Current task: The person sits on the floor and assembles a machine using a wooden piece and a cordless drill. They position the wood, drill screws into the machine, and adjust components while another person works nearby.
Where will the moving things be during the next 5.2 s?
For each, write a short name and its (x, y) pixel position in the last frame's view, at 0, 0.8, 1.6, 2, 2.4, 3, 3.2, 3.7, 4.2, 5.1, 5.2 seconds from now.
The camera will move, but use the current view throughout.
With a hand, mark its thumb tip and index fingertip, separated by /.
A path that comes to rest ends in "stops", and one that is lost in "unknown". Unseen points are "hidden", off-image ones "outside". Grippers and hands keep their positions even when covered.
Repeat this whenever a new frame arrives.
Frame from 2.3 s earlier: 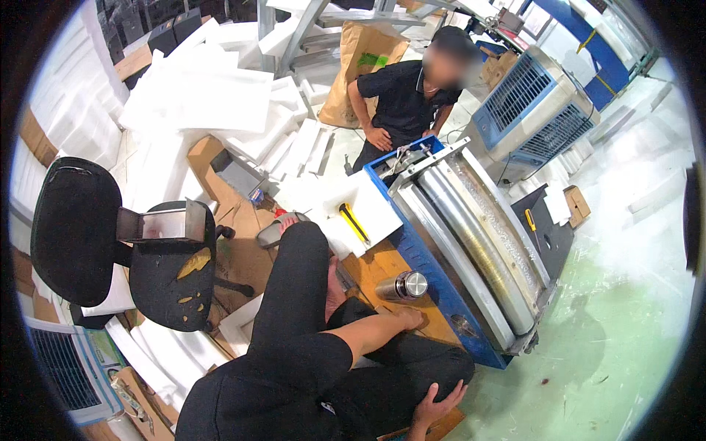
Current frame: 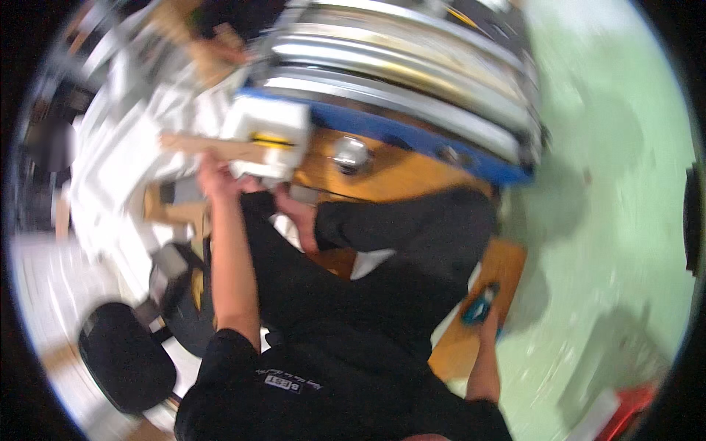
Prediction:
flat wooden strip with holes: (215, 147) (200, 111) (203, 100) (206, 98) (232, 77) (555, 192) (553, 222) (531, 220) stops
teal cordless drill: (481, 308) outside outside outside outside stops
left hand: (204, 152)/(207, 147) (193, 115)/(200, 111) (198, 101)/(206, 98) (199, 100)/(207, 96) (241, 90)/(245, 87) (271, 178)/(262, 163) (241, 203)/(229, 188) (252, 183)/(243, 187) (250, 176)/(241, 180) stops
right hand: (489, 308)/(487, 299) outside outside outside (303, 80)/(290, 32) (532, 218)/(533, 214) (534, 227)/(531, 225) (519, 222)/(511, 217) stops

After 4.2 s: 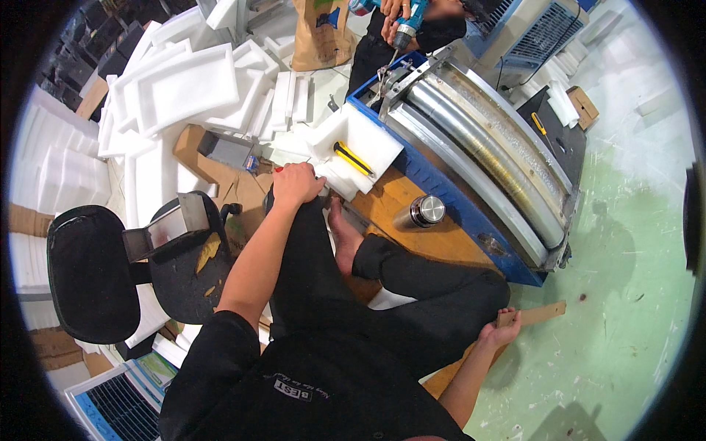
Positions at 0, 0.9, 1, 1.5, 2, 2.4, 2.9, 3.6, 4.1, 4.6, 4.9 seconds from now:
flat wooden strip with holes: (533, 315) (533, 314) (533, 314) (532, 312) (532, 312) (532, 313) (554, 304) (560, 283) stops
right hand: (521, 314)/(516, 309) (520, 313)/(517, 308) (520, 312)/(517, 308) (519, 312)/(517, 307) (520, 312)/(516, 308) (520, 313)/(517, 307) (537, 312)/(539, 311) (550, 293)/(552, 291) (554, 295)/(553, 293) (547, 294)/(547, 293) (545, 291)/(545, 290)

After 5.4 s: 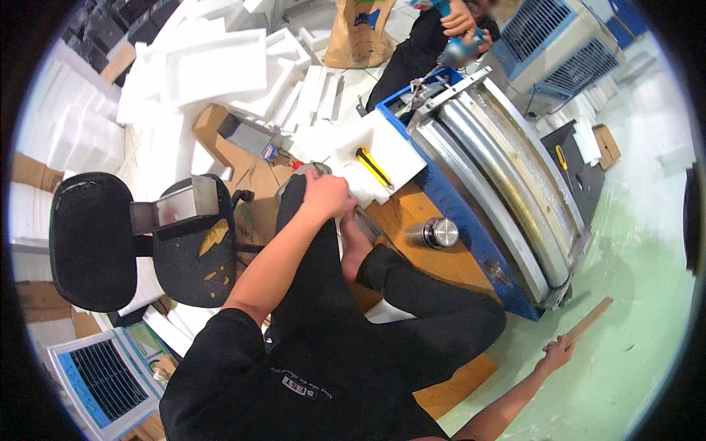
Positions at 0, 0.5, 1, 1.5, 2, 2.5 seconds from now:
flat wooden strip with holes: (584, 324) (487, 94) (455, 9) (425, 42) (431, 52) (420, 55)
left hand: (358, 204)/(341, 197) (424, 244)/(419, 236) (421, 222)/(427, 221) (421, 217)/(429, 217) stops
right hand: (564, 332)/(567, 330) (527, 123)/(525, 101) (451, 37)/(458, 32) (424, 55)/(424, 44) (429, 60)/(429, 49) (416, 58)/(416, 46)

